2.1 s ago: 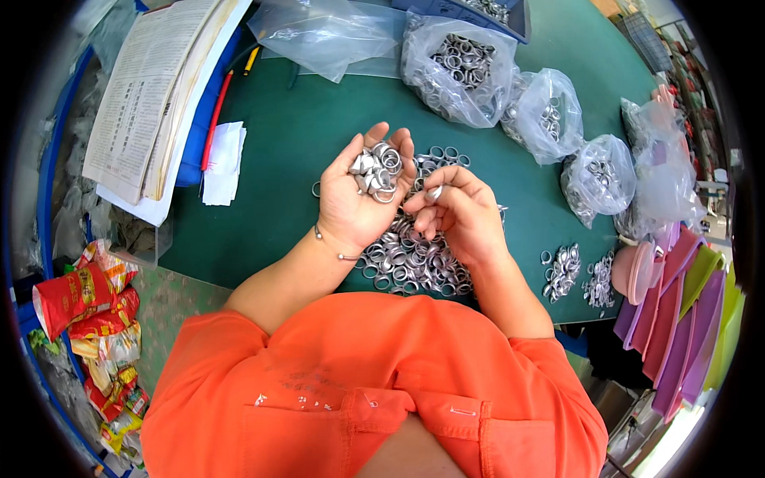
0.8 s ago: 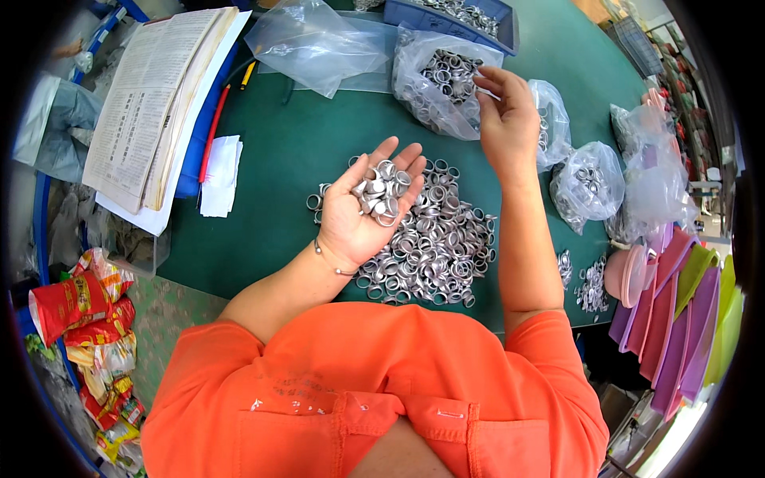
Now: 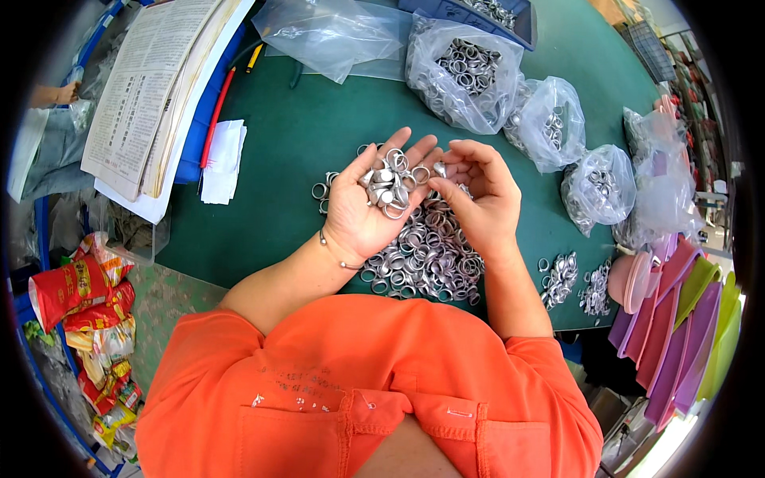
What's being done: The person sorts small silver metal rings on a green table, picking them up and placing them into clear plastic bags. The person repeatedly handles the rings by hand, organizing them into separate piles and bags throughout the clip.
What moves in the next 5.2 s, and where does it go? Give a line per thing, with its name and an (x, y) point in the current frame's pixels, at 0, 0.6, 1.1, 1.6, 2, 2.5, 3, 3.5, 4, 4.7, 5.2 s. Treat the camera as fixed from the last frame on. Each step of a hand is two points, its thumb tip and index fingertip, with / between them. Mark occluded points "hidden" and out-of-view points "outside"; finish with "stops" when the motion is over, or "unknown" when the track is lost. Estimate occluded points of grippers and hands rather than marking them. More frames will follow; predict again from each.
handful of silver rings: (388, 183) (390, 184) (386, 180) (387, 182) (389, 180) (395, 191) (403, 190) (405, 202) (402, 196) stops
silver ring: (420, 174) (420, 176) (418, 168) (456, 174) hidden hidden hidden hidden hidden hidden hidden
left hand: (373, 145)/(408, 130) (375, 146)/(407, 132) (369, 143)/(401, 126) (373, 147)/(402, 129) (375, 148)/(407, 133) (382, 153)/(416, 143) (390, 155)/(421, 144) (417, 166)/(430, 171) (418, 169)/(424, 169) (414, 170)/(421, 168) (394, 153)/(416, 166)
right hand: (438, 178)/(451, 147) (458, 175)/(457, 158) (436, 164)/(433, 151) (452, 173)/(444, 168) (509, 122)/(503, 100) (410, 176)/(405, 162) (443, 165)/(442, 153) (446, 168)/(446, 159) (449, 168)/(463, 147) (454, 160)/(456, 146) (413, 181)/(410, 160)

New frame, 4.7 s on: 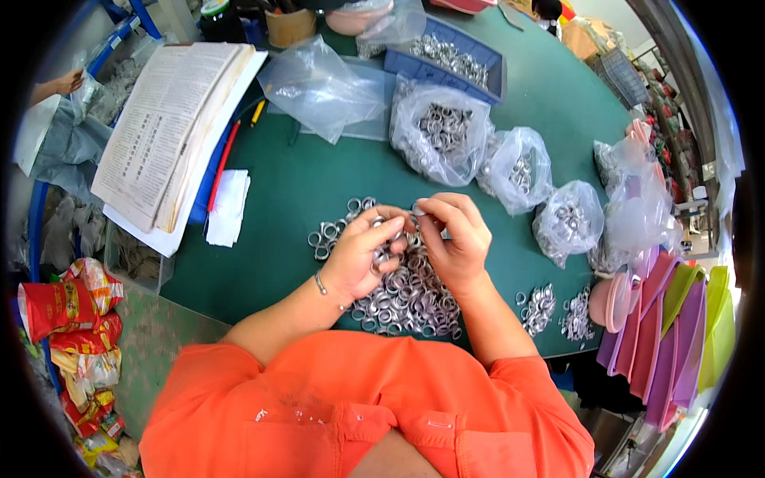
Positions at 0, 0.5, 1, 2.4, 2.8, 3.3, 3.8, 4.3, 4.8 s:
handful of silver rings: (382, 241) (385, 244) (392, 243) (389, 274) (384, 272) (385, 269) (383, 275) (381, 267) (356, 258)
silver ring: hidden hidden (406, 220) (453, 253) hidden hidden hidden hidden hidden
silver ring: hidden hidden hidden hidden hidden (400, 255) (423, 252) (431, 250) hidden
left hand: (396, 220)/(402, 219) (379, 206)/(398, 217) (394, 216)/(402, 217) (400, 252)/(414, 247) (386, 234)/(410, 245) (385, 227)/(413, 239) (395, 244)/(410, 247) (392, 246)/(396, 250) (374, 234)/(373, 234)
right hand: (430, 210)/(430, 198) (395, 229)/(392, 212) (413, 220)/(415, 214) (458, 253)/(457, 244) (476, 180)/(478, 165) (410, 267)/(408, 255) (422, 251)/(412, 244) (436, 246)/(431, 238) (399, 234)/(396, 221)

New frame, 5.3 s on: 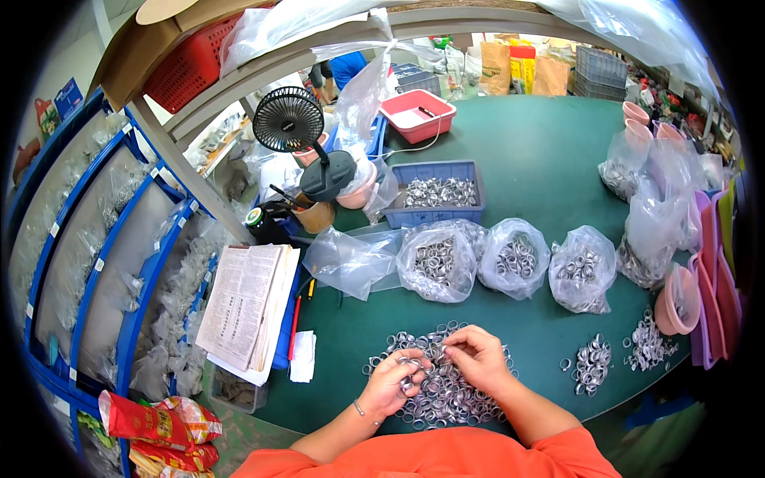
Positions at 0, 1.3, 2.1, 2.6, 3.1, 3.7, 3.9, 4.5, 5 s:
silver ring: hidden hidden (417, 360) (423, 357) (434, 353) hidden hidden hidden hidden
silver ring: hidden hidden hidden hidden hidden (415, 358) (420, 361) (444, 352) (449, 347)
left hand: (414, 364)/(419, 354) (422, 363)/(422, 361) (416, 361)/(417, 354) (417, 360)/(424, 347) (402, 351)/(418, 344) (416, 359)/(426, 350) (420, 361)/(426, 349) (414, 361)/(419, 351) (413, 359)/(417, 351)
right hand: (448, 351)/(445, 343) (455, 343)/(450, 340) (449, 277)/(442, 270) (429, 361)/(427, 351) (439, 353)/(434, 344) (516, 268)/(509, 258) (473, 315)/(468, 307) (441, 353)/(434, 350) (447, 347)/(438, 349)

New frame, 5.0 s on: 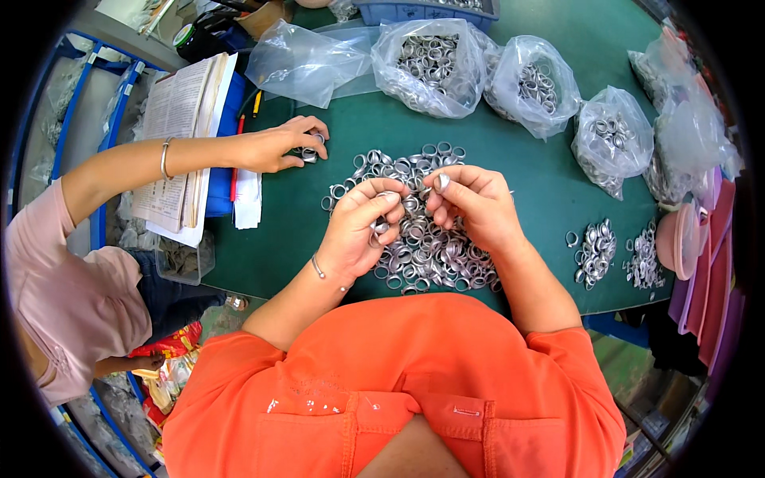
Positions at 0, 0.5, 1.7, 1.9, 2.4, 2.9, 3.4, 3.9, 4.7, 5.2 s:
handful of silver rings: (381, 223) (373, 225) (384, 213) (376, 217) (402, 218) (387, 178) (395, 195) (395, 203) (389, 197) (386, 196)
silver ring: hidden (392, 194) (432, 188) hidden hidden hidden hidden hidden hidden hidden
silver ring: hidden hidden hidden (389, 201) (426, 195) (434, 183) (443, 171) (444, 188) hidden hidden
silver ring: hidden hidden hidden hidden hidden hidden hidden hidden (413, 192) (448, 179)
left hand: (391, 193)/(397, 182) (382, 190)/(390, 181) (388, 195)/(392, 184) (385, 201)/(390, 188) (416, 196)/(419, 189) (376, 153)/(390, 145) (395, 170)/(402, 165) (417, 191)/(418, 186) (416, 191)/(410, 183) (386, 194)/(391, 164)
right hand: (441, 180)/(427, 181) (451, 90)/(444, 74) (437, 189)/(444, 175) (574, 133)/(578, 122) (435, 194)/(437, 178) (463, 178)/(460, 166) (443, 167)/(435, 163) (450, 185)/(457, 167) (428, 187)/(435, 166) (447, 177)/(441, 170)

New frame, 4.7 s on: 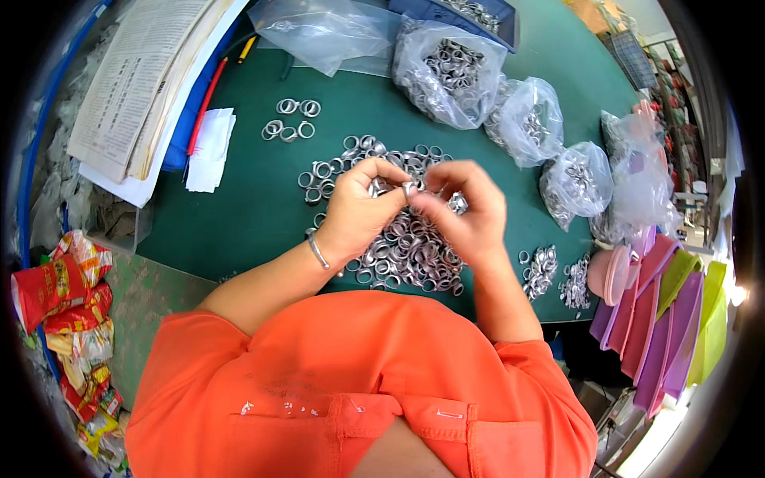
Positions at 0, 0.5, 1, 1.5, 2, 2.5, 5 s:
silver ring: (410, 189) (443, 184) (537, 168) hidden hidden hidden hidden
silver ring: hidden hidden hidden (409, 184) (432, 187) (451, 188) hidden
left hand: (411, 189)/(406, 179) (384, 185)/(397, 155) (390, 167)/(398, 166) (413, 191)/(406, 184) (398, 188)/(409, 165) (402, 181)/(410, 169) (387, 150)/(394, 143)
right hand: (428, 188)/(442, 170) (445, 182)/(438, 173) (544, 171)/(550, 162) (443, 193)/(447, 180) (435, 189)/(428, 183) (455, 189)/(452, 176) unknown

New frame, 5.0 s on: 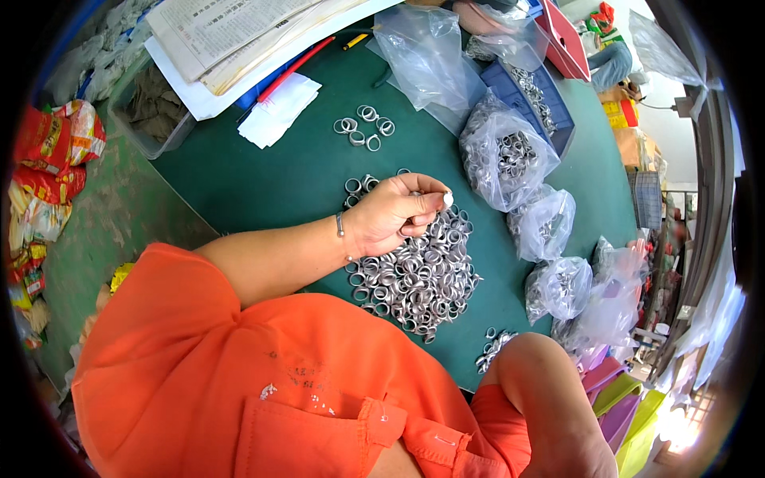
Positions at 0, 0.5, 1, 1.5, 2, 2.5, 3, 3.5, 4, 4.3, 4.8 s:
handful of silver rings: hidden hidden (423, 249) (408, 244) (411, 252) (416, 243) (406, 231) (405, 233) (405, 241) (397, 246) (385, 253)
silver ring: (447, 200) (459, 271) (567, 299) hidden hidden hidden hidden hidden hidden hidden hidden
silver ring: hidden hidden hidden (442, 259) (462, 273) (532, 210) hidden hidden hidden hidden hidden
silver ring: hidden hidden hidden hidden hidden (429, 249) (430, 237) (464, 258) hidden hidden hidden
silver ring: hidden hidden hidden hidden hidden hidden hidden hidden (422, 251) (433, 258) (454, 269)
left hand: (440, 198)/(448, 195) (452, 266)/(458, 260) (430, 203)/(459, 231) (426, 214)/(448, 232) (423, 235)/(432, 242) (428, 244)/(435, 237) (422, 242)/(429, 224) (415, 231)/(418, 223) (421, 250)/(421, 240) (427, 260)/(431, 246) (420, 226)/(426, 226)

